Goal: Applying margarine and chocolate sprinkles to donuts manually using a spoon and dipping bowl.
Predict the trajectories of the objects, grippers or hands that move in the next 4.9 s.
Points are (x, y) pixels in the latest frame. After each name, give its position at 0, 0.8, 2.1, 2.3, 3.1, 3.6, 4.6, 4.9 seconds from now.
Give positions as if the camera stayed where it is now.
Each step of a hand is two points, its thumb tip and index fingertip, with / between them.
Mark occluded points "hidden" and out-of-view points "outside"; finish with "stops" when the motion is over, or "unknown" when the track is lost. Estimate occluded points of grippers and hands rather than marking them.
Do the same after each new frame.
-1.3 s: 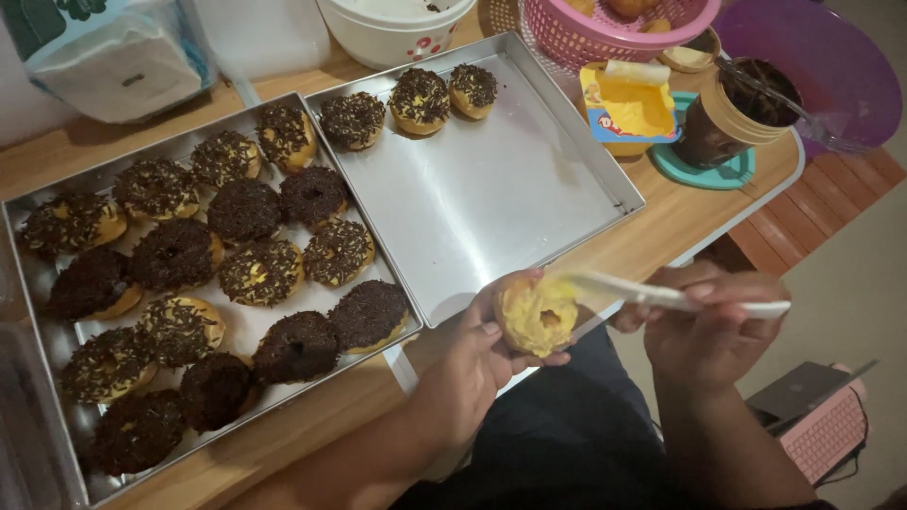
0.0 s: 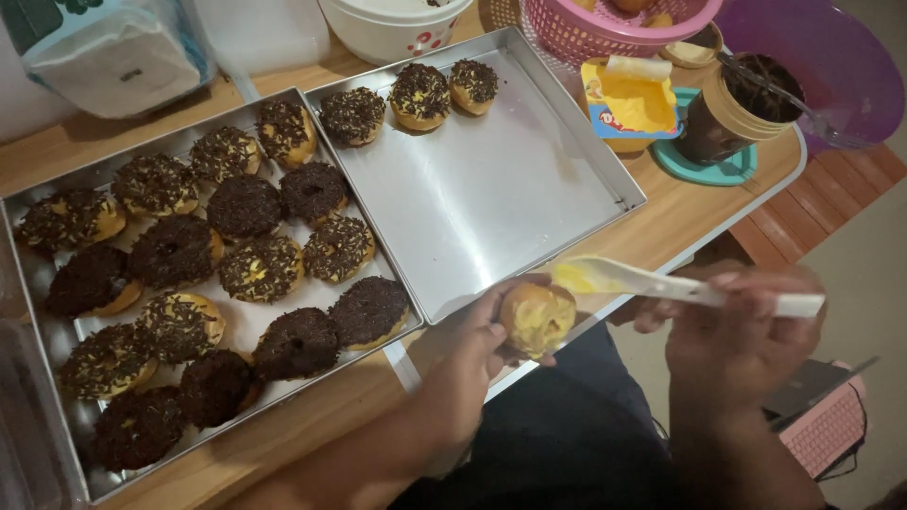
margarine-coated donut: (537, 317) (526, 306) (526, 290) (530, 295) (534, 308) (545, 314) (536, 308) (532, 305)
white plastic spoon: (683, 289) (689, 313) (697, 284) (666, 322) (692, 348) (640, 340) (698, 296) (717, 305)
left hand: (504, 329)/(544, 289) (485, 309)/(531, 275) (494, 304)/(498, 274) (499, 313)/(504, 274) (503, 328)/(515, 279) (509, 331)/(529, 285) (497, 315)/(517, 278) (492, 310)/(511, 274)
right hand: (746, 294)/(723, 292) (753, 329)/(731, 317) (760, 276)/(743, 285) (743, 315)/(718, 313) (755, 395)/(758, 369) (708, 345)/(674, 333) (765, 285)/(731, 290) (789, 308)/(749, 305)

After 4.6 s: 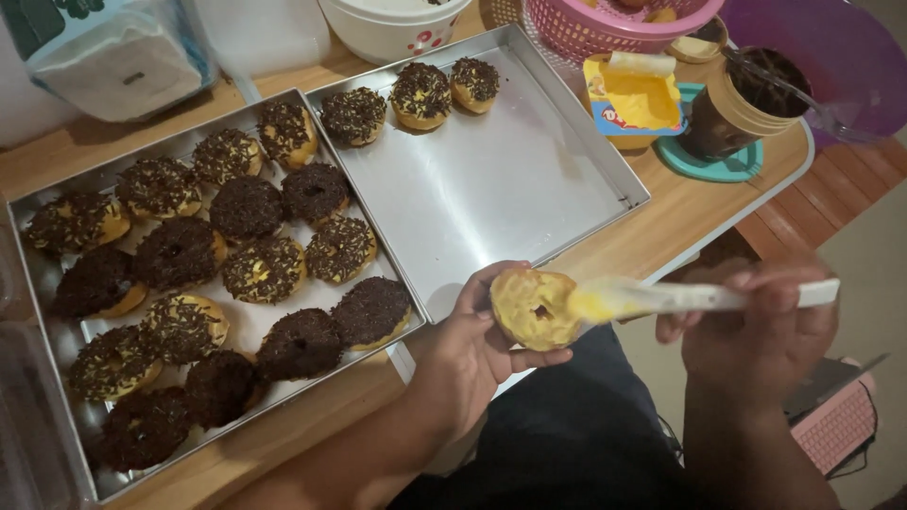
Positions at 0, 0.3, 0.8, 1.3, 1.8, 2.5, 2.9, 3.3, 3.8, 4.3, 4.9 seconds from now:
margarine-coated donut: (537, 309) (534, 306) (536, 312) (532, 307) (530, 302) (562, 312) outside outside hidden hidden hidden
white plastic spoon: (700, 297) (720, 306) (677, 374) (699, 138) (650, 141) (650, 141) hidden hidden hidden hidden hidden
left hand: (498, 316)/(518, 278) (493, 311)/(512, 275) (496, 319)/(523, 276) (488, 314)/(516, 272) (481, 301)/(518, 258) (501, 307)/(559, 299) (529, 310)/(578, 369) (493, 268)/(552, 336) (480, 263)/(542, 339) (478, 264)/(535, 337) (479, 263)/(532, 337)
right hand: (769, 285)/(734, 290) (794, 308)/(753, 305) (728, 409)/(701, 377) (715, 150)/(707, 133) (666, 186)/(683, 145) (602, 360)/(538, 255) outside (350, 10)/outside (382, 23)/(346, 10) (400, 22)/(401, 26) (376, 29)/(402, 25)

